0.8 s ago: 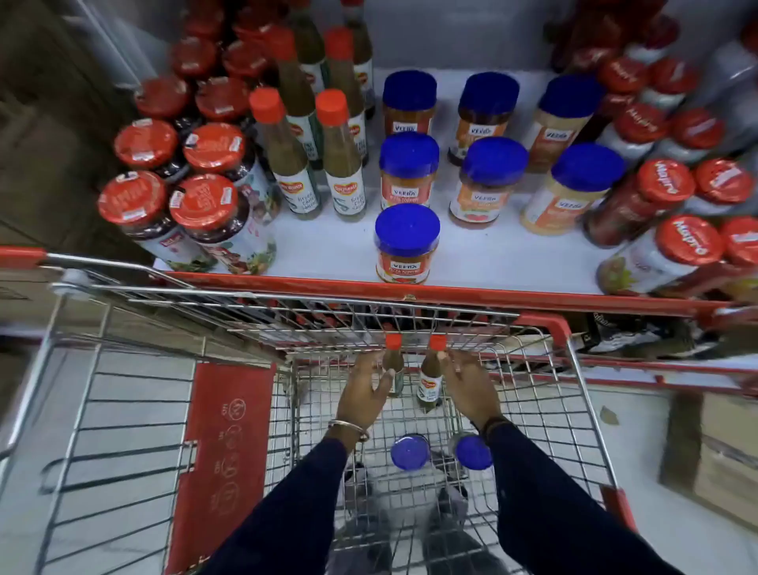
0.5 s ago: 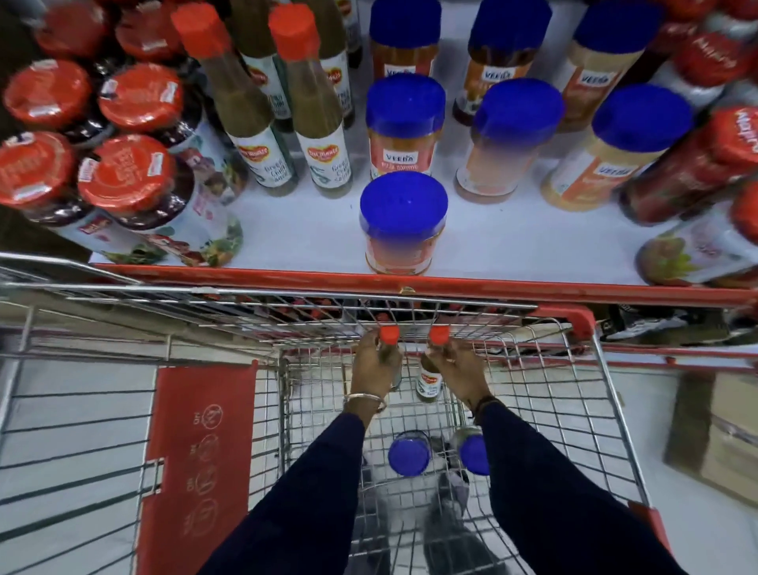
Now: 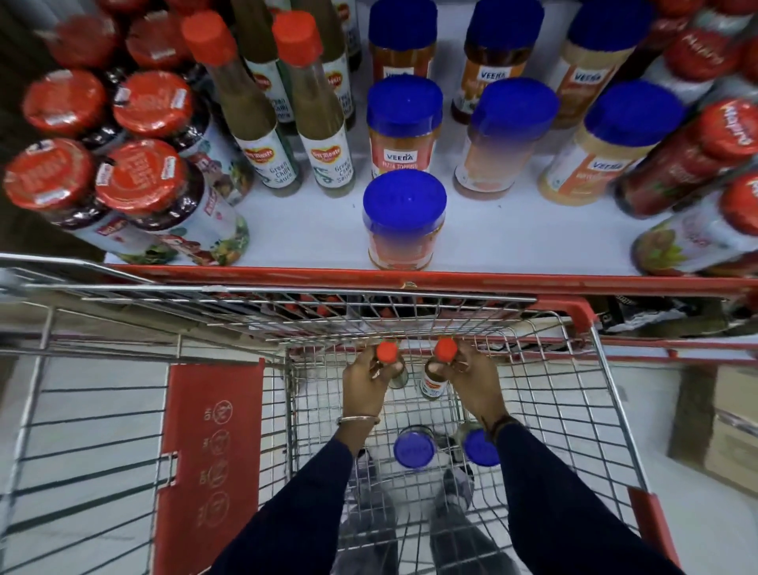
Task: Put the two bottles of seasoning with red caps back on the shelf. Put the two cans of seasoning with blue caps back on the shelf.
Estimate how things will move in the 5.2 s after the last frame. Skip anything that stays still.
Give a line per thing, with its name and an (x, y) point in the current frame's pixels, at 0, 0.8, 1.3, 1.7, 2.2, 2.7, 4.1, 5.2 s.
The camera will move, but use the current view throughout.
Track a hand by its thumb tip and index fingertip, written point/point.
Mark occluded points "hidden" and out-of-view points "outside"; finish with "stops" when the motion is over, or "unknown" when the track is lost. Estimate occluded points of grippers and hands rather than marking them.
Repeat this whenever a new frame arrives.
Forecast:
green sauce bottle with red cap: (393, 365) (264, 299) (223, 207) (239, 204) stops
green sauce bottle with red cap: (437, 369) (373, 299) (310, 201) (313, 207) stops
blue-capped jar with green label: (416, 447) (416, 447) (416, 447) (416, 447) (416, 447) (419, 449) (528, 231) (525, 224)
blue-capped jar with orange label: (478, 445) (478, 445) (478, 445) (478, 445) (478, 445) (476, 448) (721, 217) (615, 225)
left hand: (400, 366)/(393, 353) (270, 291)/(241, 260) (227, 195)/(202, 169) (236, 191)/(217, 158) (353, 389)/(343, 342) (430, 472)/(409, 424) (580, 278)/(572, 176) (532, 251)/(552, 178)
right hand: (428, 369)/(433, 356) (349, 287)/(374, 229) (263, 178)/(297, 138) (264, 190)/(302, 160) (395, 350)/(407, 294) (462, 470)/(469, 412) (736, 276)/(755, 147) (617, 240)/(647, 144)

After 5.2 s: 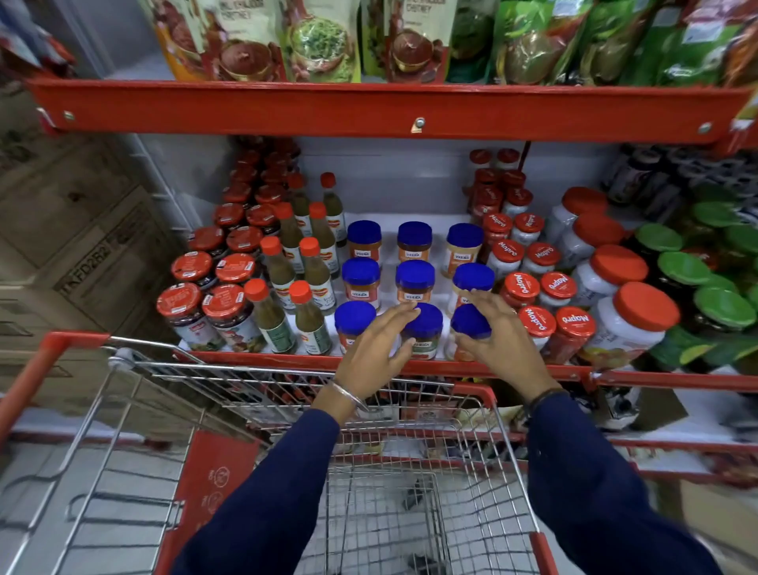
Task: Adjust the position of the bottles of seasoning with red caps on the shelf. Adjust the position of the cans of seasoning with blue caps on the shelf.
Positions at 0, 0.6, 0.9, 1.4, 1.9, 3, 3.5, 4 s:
left hand: (412, 339)/(418, 306) (262, 307)/(228, 255) (261, 315)/(266, 269) (277, 309)/(260, 291) (276, 306)/(264, 295) (371, 344)/(386, 333) unknown
right hand: (456, 335)/(464, 292) (284, 315)/(317, 282) (290, 306)/(312, 293) (295, 312)/(303, 294) (291, 309)/(304, 301) (420, 355)/(441, 338) unknown

